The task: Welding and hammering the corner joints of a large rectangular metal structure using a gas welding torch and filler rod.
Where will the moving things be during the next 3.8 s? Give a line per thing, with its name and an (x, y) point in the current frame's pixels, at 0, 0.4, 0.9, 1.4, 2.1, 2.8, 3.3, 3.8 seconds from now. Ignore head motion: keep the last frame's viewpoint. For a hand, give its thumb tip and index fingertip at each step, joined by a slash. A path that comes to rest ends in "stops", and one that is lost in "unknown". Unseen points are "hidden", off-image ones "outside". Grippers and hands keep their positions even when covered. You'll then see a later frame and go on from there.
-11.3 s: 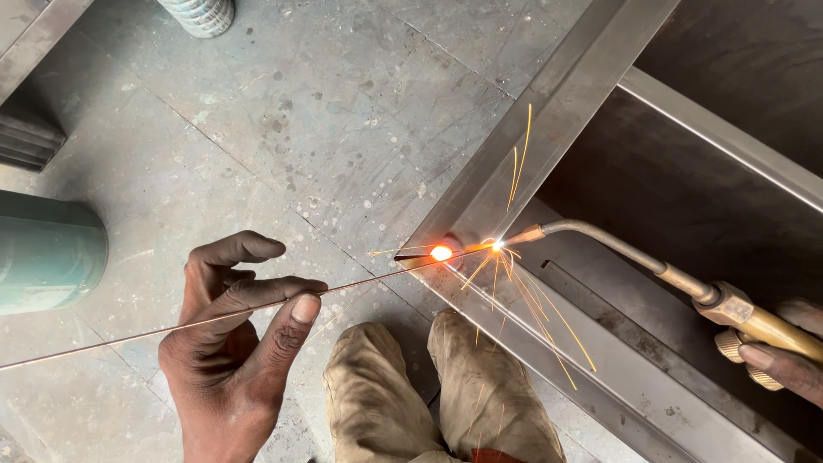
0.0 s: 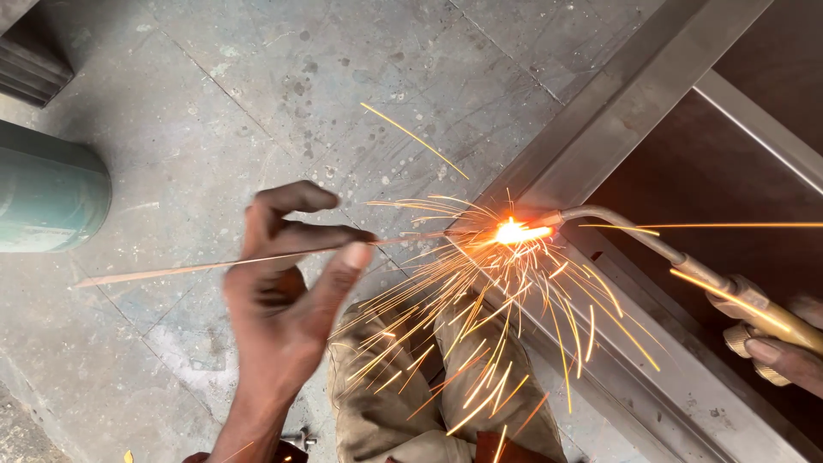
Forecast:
thin copper filler rod: (289, 255) (205, 246) (194, 252) (181, 261) (301, 278) stops
left hand: (366, 260)/(361, 242) (209, 245)/(212, 240) (192, 259)/(191, 254) (181, 271)/(182, 262) (365, 276)/(359, 256) stops
right hand: (746, 352)/(759, 353) (739, 349)/(740, 344) (740, 340)/(758, 331) (740, 340)/(750, 330) (737, 339)/(754, 336) (741, 336)/(724, 338) (735, 347)/(718, 310) (743, 349)/(716, 309)

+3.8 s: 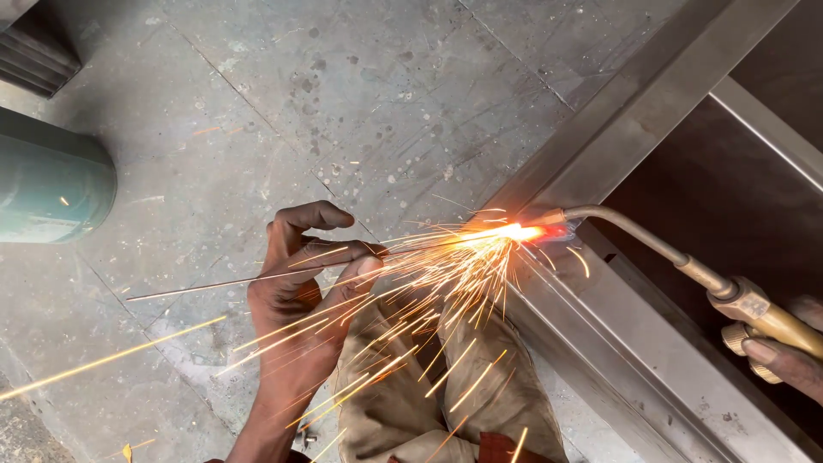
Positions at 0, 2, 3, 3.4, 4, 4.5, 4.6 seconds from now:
brass gas welding torch: (697, 270) outside outside outside (743, 302) (743, 313) (748, 317)
thin copper filler rod: (315, 268) hidden outside outside (511, 332) (573, 314) (570, 314)
right hand: (745, 351)/(718, 311) outside outside outside (818, 370)/(799, 370) outside/(807, 384) outside/(809, 388)

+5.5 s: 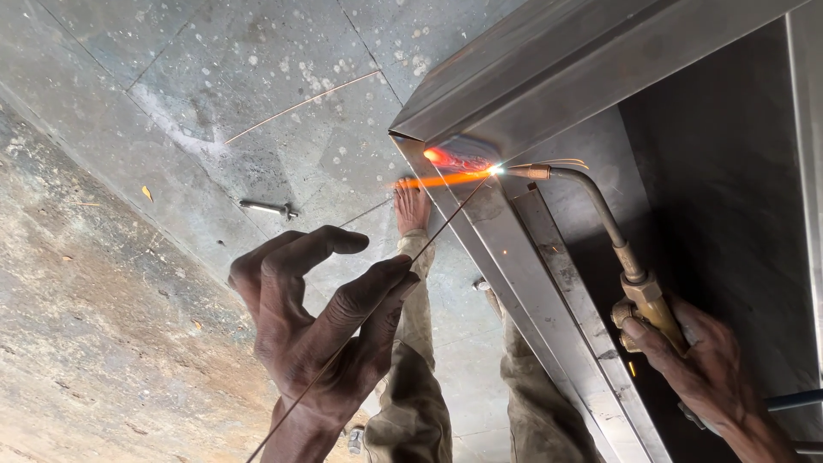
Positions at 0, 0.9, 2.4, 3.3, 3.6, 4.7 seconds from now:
brass gas welding torch: (628, 258) (802, 306) (637, 254) (641, 255) (802, 304) (660, 273)
thin copper filler rod: (364, 324) (603, 314) (586, 279) (587, 281) (587, 277) (577, 283)
left hand: (415, 285)/(401, 258) (604, 331)/(594, 315) (593, 305)/(589, 288) (590, 298)/(560, 286) (581, 305)/(569, 295) (562, 309)/(559, 299)
right hand: (634, 326)/(634, 296) (782, 324)/(747, 306) (644, 325)/(648, 307) (646, 325)/(659, 318) (736, 329)/(734, 307) (671, 357)/(685, 342)

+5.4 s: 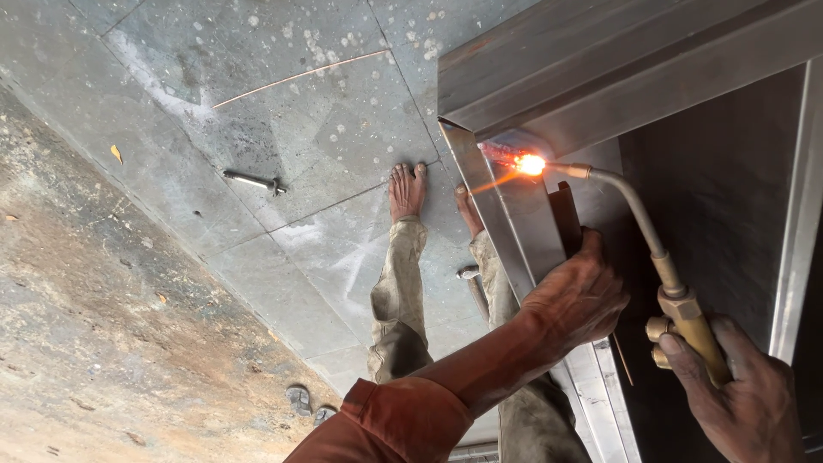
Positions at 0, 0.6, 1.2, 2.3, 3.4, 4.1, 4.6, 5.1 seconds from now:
brass gas welding torch: (666, 270) (663, 270) (662, 268) (683, 278) (657, 273) outside (663, 268) (641, 255)
thin copper filler rod: (593, 279) (593, 280) (591, 279) (592, 279) (595, 281) (645, 313) (312, 241) (310, 208)
left hand: (574, 299)/(579, 282) (591, 306)/(578, 296) (589, 300)/(568, 287) (596, 299)/(577, 284) (596, 309)/(591, 295) (620, 352)/(658, 314) (414, 212)/(394, 189) (395, 194)/(381, 195)
right hand: (668, 346)/(680, 343) (664, 344)/(673, 324) (664, 344)/(674, 330) (670, 344)/(673, 312) (657, 340)/(665, 307) (800, 341)/(774, 322) (659, 329)/(648, 323) (645, 320)/(630, 311)

